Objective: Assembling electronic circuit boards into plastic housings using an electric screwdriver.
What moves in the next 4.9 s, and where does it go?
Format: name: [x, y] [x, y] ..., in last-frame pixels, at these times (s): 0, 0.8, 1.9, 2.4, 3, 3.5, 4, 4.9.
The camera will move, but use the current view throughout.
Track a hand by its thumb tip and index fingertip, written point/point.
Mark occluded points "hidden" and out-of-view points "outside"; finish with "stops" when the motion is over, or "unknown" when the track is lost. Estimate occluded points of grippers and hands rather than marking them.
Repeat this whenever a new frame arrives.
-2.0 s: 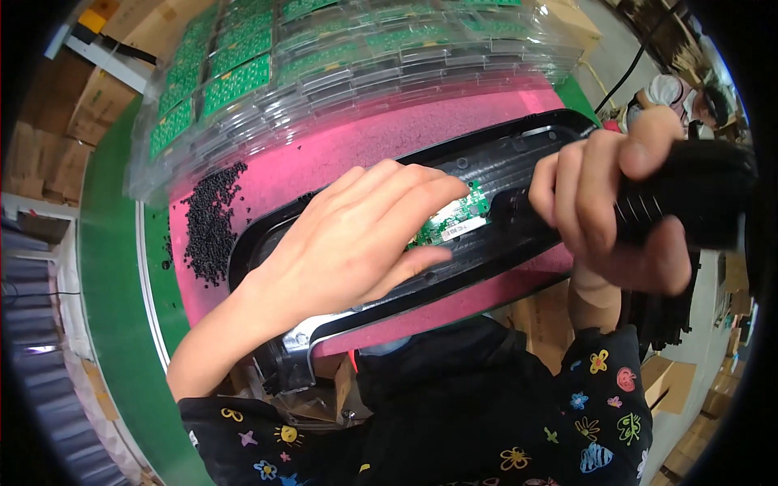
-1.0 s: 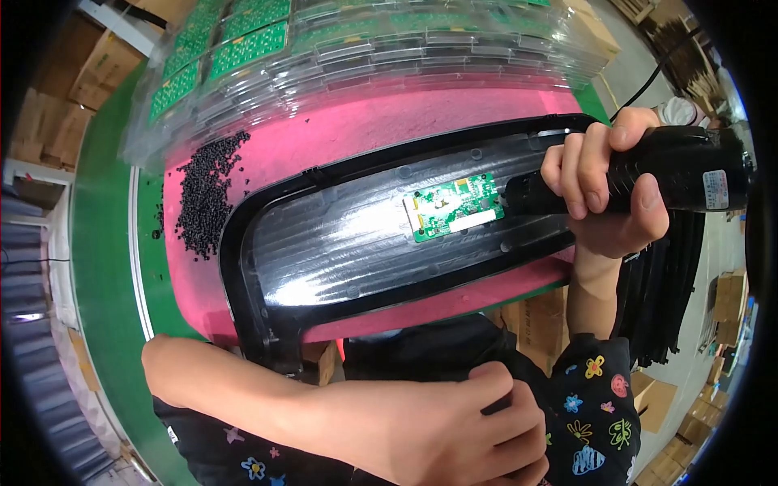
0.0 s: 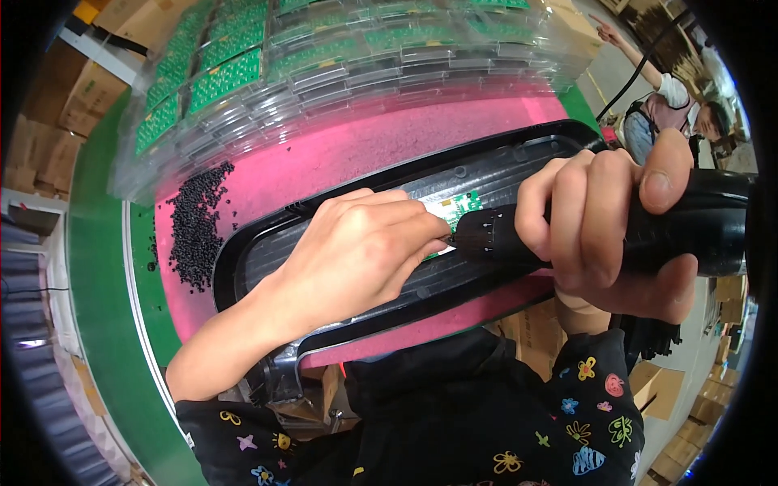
black electric screwdriver: [614, 228] [622, 159] [611, 140] [521, 121] stops
black plastic housing with circuit board: [419, 231] [419, 231] [393, 244] [410, 252] [69, 278] [95, 369] [116, 424] [116, 424]
left hand: [431, 254]/[435, 236] [307, 139]/[283, 46] [241, 333]/[235, 353] [292, 391]/[307, 357] [141, 443]/[127, 398] [120, 370]/[123, 338] [192, 259]/[209, 212] [314, 234]/[295, 220]
right hand: [684, 294]/[667, 174] [601, 195]/[565, 132] [590, 176]/[549, 138] [617, 107]/[576, 99] [707, 211]/[705, 211] unknown

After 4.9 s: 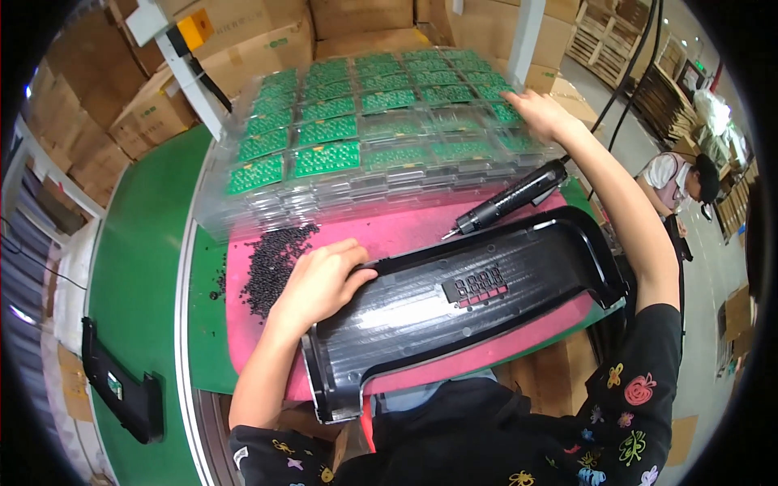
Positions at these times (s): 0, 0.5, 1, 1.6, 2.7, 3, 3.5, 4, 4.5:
black electric screwdriver: [511, 200] [511, 200] [511, 200] [511, 200] [483, 177] [482, 169] [504, 189] [500, 199] [480, 203]
black plastic housing: [456, 304] [438, 317] stops
green circuit board: [501, 95] [478, 146] [472, 264] [464, 291] [450, 280] stops
left hand: [373, 274]/[361, 264] [407, 276]/[383, 198] [433, 297]/[438, 251] [434, 322]/[432, 283] [296, 241]/[300, 228] [298, 231]/[299, 222] [423, 234]/[424, 224] [423, 243]/[424, 225] [420, 256]/[428, 233]
right hand: [535, 122]/[504, 93] [471, 180]/[479, 81] [505, 279]/[502, 228] [500, 303]/[489, 262] [516, 158]/[540, 129] [497, 137]/[475, 124] [562, 157]/[529, 136] [588, 178]/[556, 137] [579, 199]/[543, 143]

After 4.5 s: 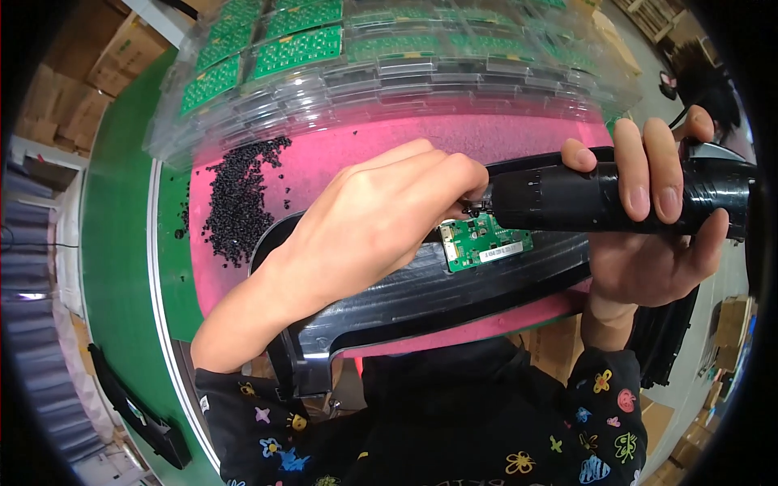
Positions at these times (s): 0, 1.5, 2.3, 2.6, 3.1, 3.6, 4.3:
black electric screwdriver: [614, 197] [632, 149] [645, 236] [617, 199] [612, 184] [580, 148] [604, 258]
left hand: [449, 210]/[469, 182] [413, 253]/[453, 242] [473, 228]/[480, 203] [453, 235]/[463, 200] [429, 175]/[431, 165] [419, 184]/[418, 173] [455, 234]/[452, 218]
right hand: [719, 236]/[694, 114] [626, 133]/[585, 108] unknown

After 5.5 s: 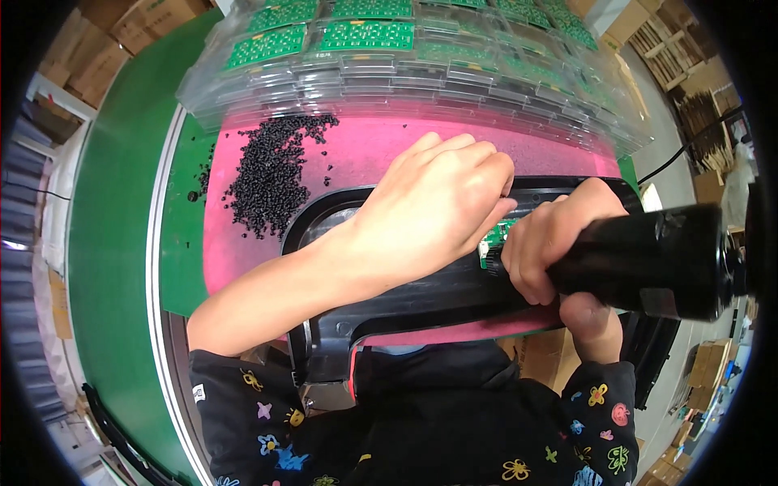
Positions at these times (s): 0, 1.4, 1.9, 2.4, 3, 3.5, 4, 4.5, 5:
black electric screwdriver: [620, 259] [671, 267] [658, 240] [639, 199] [591, 134] stops
black plastic housing: [456, 267] [456, 267] [456, 267] [456, 267] [520, 226] [85, 238] [87, 307] [98, 340] [98, 340]
green circuit board: [498, 243] [498, 243] [498, 243] [498, 243] [493, 246] [289, 315] [152, 347] [97, 355] [97, 355]
black plastic housing: hidden hidden hidden hidden [655, 311] [655, 311] [669, 312] [537, 281] [490, 270]
left hand: [496, 207]/[493, 187] [508, 322]/[529, 195] [524, 249]/[508, 189] [420, 178]/[425, 133] [269, 268]/[248, 251] [89, 349]/[89, 325] [84, 314]/[88, 301] [373, 316]/[384, 295] [336, 300]/[331, 304]
right hand: [568, 320]/[562, 238] [715, 309]/[703, 230] [682, 248]/[647, 202] [678, 184]/[649, 163] [703, 278]/[706, 259] [635, 312]/[649, 305] [658, 325]/[671, 314] [562, 346]/[537, 331] [400, 53]/[377, 18]

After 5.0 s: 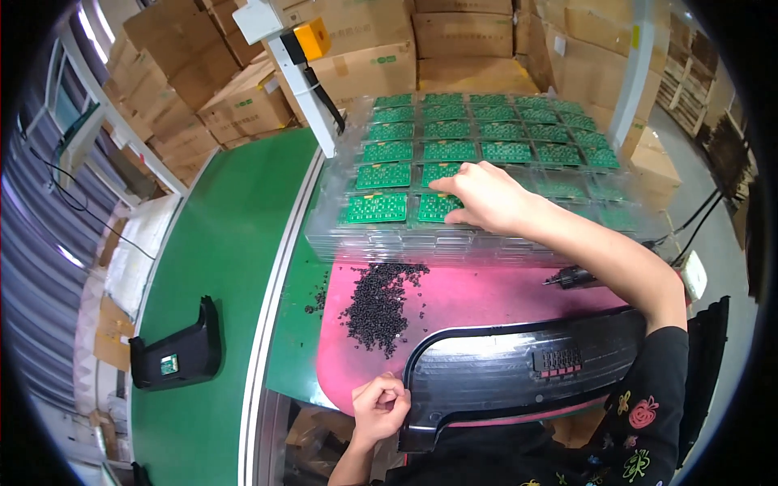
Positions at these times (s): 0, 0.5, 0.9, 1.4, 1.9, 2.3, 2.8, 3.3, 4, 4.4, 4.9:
black electric screwdriver: [577, 276] [577, 276] [577, 276] [577, 276] [577, 276] [577, 276] [577, 276] [598, 253] [603, 275] [613, 315] [591, 319]
green circuit board: [440, 208] [479, 183] [527, 408] [558, 363] [547, 356] [549, 354] [544, 341] stops
left hand: [404, 387]/[401, 388] [400, 391]/[400, 393] [476, 414]/[465, 349] [519, 381]/[528, 338] [515, 379]/[518, 344] [515, 378]/[521, 341] [516, 381]/[523, 335] [521, 367]/[519, 324] [520, 327]/[522, 311] [521, 341]/[526, 331] [521, 354]/[525, 343]
right hand: [456, 212]/[439, 184] [478, 209]/[468, 144] [519, 420]/[557, 305] [578, 374]/[588, 332] [568, 372]/[572, 336] [570, 372]/[575, 335] [572, 372]/[582, 319] [635, 238]/[651, 221] [652, 246]/[624, 218] [694, 316]/[670, 291] [668, 375]/[659, 326]

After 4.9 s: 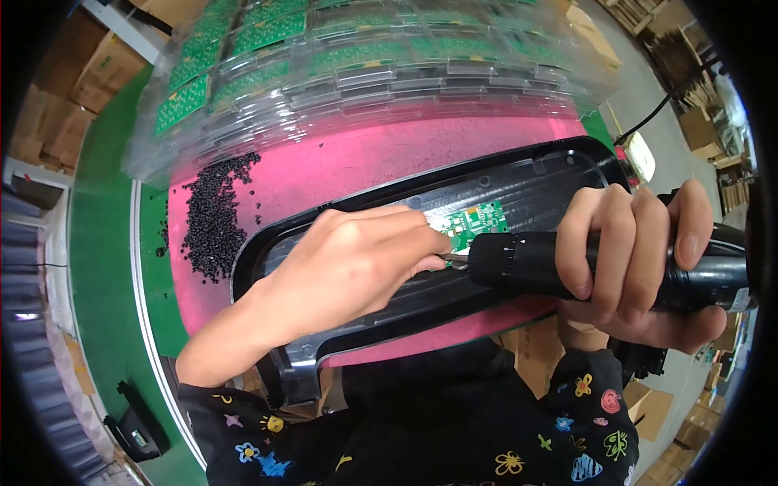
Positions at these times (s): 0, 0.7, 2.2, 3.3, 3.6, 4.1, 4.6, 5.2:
black electric screwdriver: [608, 265] [620, 152] [567, 244] [579, 231] [569, 257] [588, 209] [571, 261] [583, 254]
left hand: [432, 264]/[434, 248] [423, 276]/[414, 262] [413, 252]/[417, 237] [430, 246]/[430, 227] [438, 262]/[444, 246] [428, 261]/[433, 246] [436, 270]/[441, 259] [429, 266]/[424, 249]
right hand: [703, 343]/[693, 242] [653, 163]/[586, 123] [716, 279]/[656, 191] [722, 243]/[666, 172] [718, 308]/[682, 212] [641, 243]/[561, 179] [716, 281]/[677, 212] [712, 293]/[678, 219]

